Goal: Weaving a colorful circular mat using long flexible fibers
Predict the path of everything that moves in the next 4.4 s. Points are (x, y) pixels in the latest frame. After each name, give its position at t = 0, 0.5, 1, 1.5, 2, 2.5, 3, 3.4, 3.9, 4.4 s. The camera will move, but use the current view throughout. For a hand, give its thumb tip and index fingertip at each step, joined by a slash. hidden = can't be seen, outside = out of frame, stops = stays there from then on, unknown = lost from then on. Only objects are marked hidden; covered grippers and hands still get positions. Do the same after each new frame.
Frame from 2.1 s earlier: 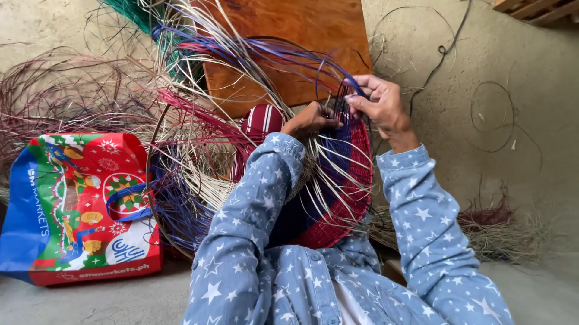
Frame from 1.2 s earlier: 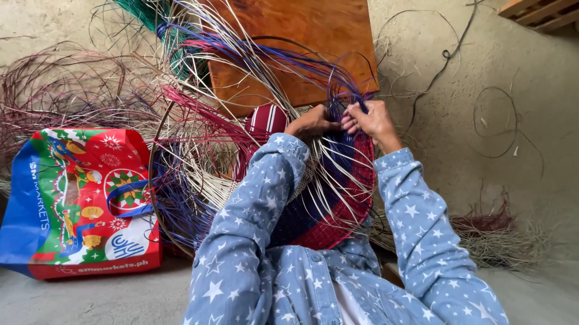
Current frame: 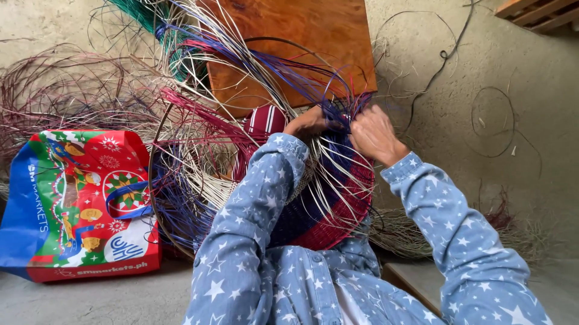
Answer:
bunch of blue fibers: (326, 97) (335, 83) (338, 89) (331, 89) (326, 87) (323, 93) (332, 100) (333, 85) stops
left hand: (350, 125)/(347, 123) (351, 133)/(345, 128) (351, 127)/(347, 124) (356, 125)/(350, 126) (344, 120)/(335, 110) (351, 115)/(349, 114) (350, 128)/(346, 125) (350, 130)/(347, 127) (350, 128)/(344, 124) (354, 129)/(349, 124)
right hand: (352, 135)/(359, 133) (347, 113)/(343, 113) (348, 124)/(352, 120) (341, 122)/(352, 128) (354, 117)/(356, 113) (354, 124)/(353, 114) (356, 135)/(363, 130) (343, 111)/(344, 124) (347, 118)/(351, 115) (345, 121)/(347, 118)

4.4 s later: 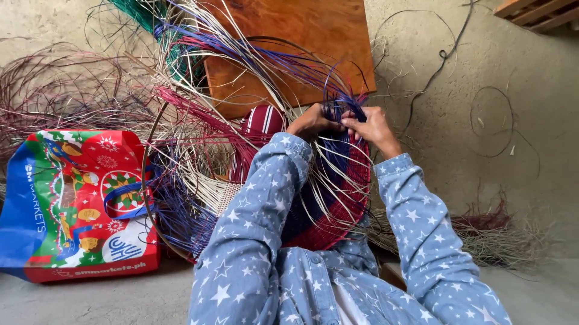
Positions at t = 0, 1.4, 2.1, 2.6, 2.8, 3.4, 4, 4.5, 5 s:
striped circular woven mat: (308, 200) (309, 199) (308, 199) (306, 200) (307, 200) (306, 197) (305, 196) (296, 201) (296, 201)
bunch of blue fibers: (335, 88) (336, 91) (337, 85) (330, 97) (342, 103) (419, 82) (473, 75) (446, 84) (505, 74)
left hand: (352, 132)/(348, 126) (348, 130)/(346, 129) (348, 130)/(344, 125) (349, 127)/(343, 123) (353, 129)/(347, 126) (342, 129)/(338, 127) (346, 125)/(335, 115) (433, 70)/(451, 58) (468, 13)/outside
right hand: (344, 123)/(346, 120) (346, 125)/(354, 129) (346, 110)/(356, 110) (341, 129)/(352, 128) (352, 140)/(350, 128) (459, 126)/(426, 67) (479, 114)/(486, 42) (454, 157)/(449, 100) (460, 191)/(464, 152)

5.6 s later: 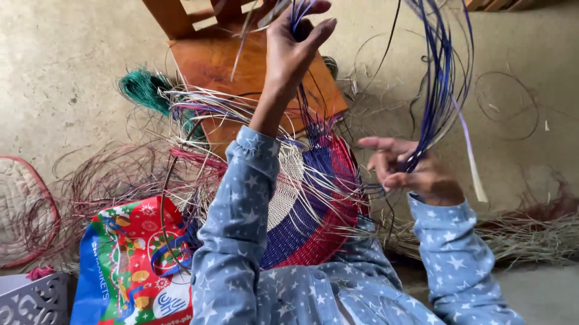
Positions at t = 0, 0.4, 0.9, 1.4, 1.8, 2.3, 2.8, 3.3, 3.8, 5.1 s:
striped circular woven mat: (288, 217) (288, 217) (288, 217) (288, 217) (288, 217) (288, 217) (288, 217) (288, 217) (298, 217) (296, 225)
bunch of blue fibers: (437, 95) (410, 69) (371, 112) (359, 164) (391, 128) (405, 156) (432, 175) (423, 187) (405, 240) (365, 207)
left hand: (332, 23)/(328, 11) (359, 10)/(354, 8) (200, 23)/(215, 39) (172, 57)/(182, 49) (163, 64)/(169, 53) outside (148, 31)/(150, 33) (265, 61)/(209, 41) (324, 138)/(318, 136) (331, 164)/(330, 163)
right hand: (388, 186)/(362, 143) (365, 109)/(367, 68) (447, 183)/(441, 193) (397, 204)/(398, 213) (445, 181)/(437, 193) (442, 168)/(441, 162) (446, 191)/(444, 206) (417, 194)/(417, 205) (413, 250)/(426, 248) (337, 142)/(340, 140)

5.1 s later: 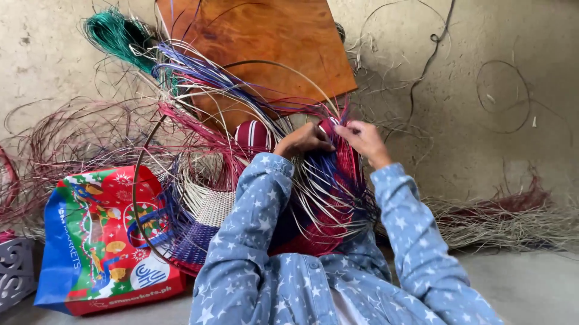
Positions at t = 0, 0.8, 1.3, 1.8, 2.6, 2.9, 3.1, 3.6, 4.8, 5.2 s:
bunch of red fibers: (333, 113) (417, 85) (344, 114) (339, 116) (339, 118) (340, 118) (342, 118) (345, 115) (344, 112) (340, 110)
right hand: (341, 128)/(343, 126) (465, 32)/(459, 24) (346, 151)/(342, 146) (340, 148)/(340, 143) (334, 152)/(332, 143) (342, 147)/(340, 143) (337, 152)/(335, 141) (336, 137)/(337, 136) (332, 158)/(333, 153) (332, 131)/(338, 131)

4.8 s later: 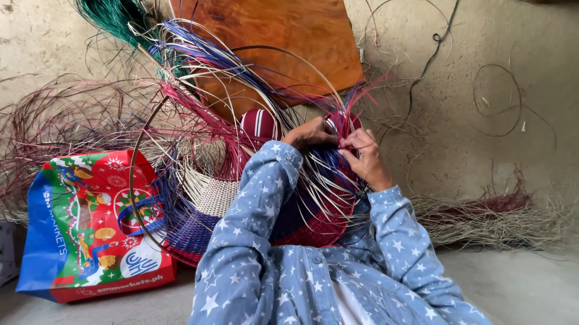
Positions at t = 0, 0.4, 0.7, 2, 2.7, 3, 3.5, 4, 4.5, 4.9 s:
bunch of red fibers: (355, 104) (351, 102) (350, 109) (357, 113) (355, 114) (353, 116) (357, 110) (360, 112) (356, 109) (356, 109)
left hand: (338, 142)/(333, 145) (342, 147)/(334, 147) (342, 145)/(334, 143) (337, 146)/(335, 146) (340, 136)/(333, 139) (345, 143)/(337, 142) (345, 141)/(338, 140) (347, 142)/(339, 140) (352, 142)/(343, 139) (353, 141)/(343, 137)
right hand: (338, 151)/(340, 146) (341, 123)/(346, 123) (342, 140)/(346, 134) (343, 149)/(343, 141) (342, 146)/(347, 144) (340, 132)/(345, 128) (345, 141)/(348, 138) (348, 127)/(355, 125) (353, 136)/(355, 132) (358, 136)/(357, 131)

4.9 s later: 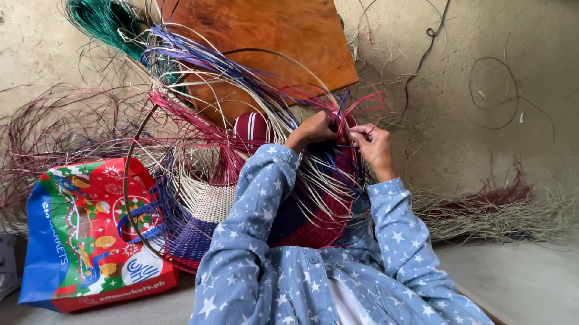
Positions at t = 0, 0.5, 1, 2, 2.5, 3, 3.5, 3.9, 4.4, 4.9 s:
striped circular woven mat: (289, 209) (290, 208) (291, 208) (294, 205) (300, 206) (285, 211) (297, 229) stops
bunch of red fibers: (349, 108) (349, 105) (349, 99) (351, 95) (353, 96) (449, 66) (515, 84) (497, 113) (465, 148) (403, 112)
left hand: (348, 140)/(338, 137) (345, 141)/(342, 138) (344, 136)/(336, 140) (345, 129)/(336, 129) (340, 128)/(328, 124) (349, 137)/(331, 128) (382, 110)/(349, 43) (426, 80)/outside outside outside
right hand: (352, 135)/(351, 130) (351, 136)/(352, 131) (343, 132)/(348, 127) (359, 111)/(360, 113) (337, 129)/(359, 111) (450, 93)/(478, 50) (534, 103)/(546, 54) (493, 148)/(504, 92) (513, 195)/(519, 162) (436, 168)/(451, 158)

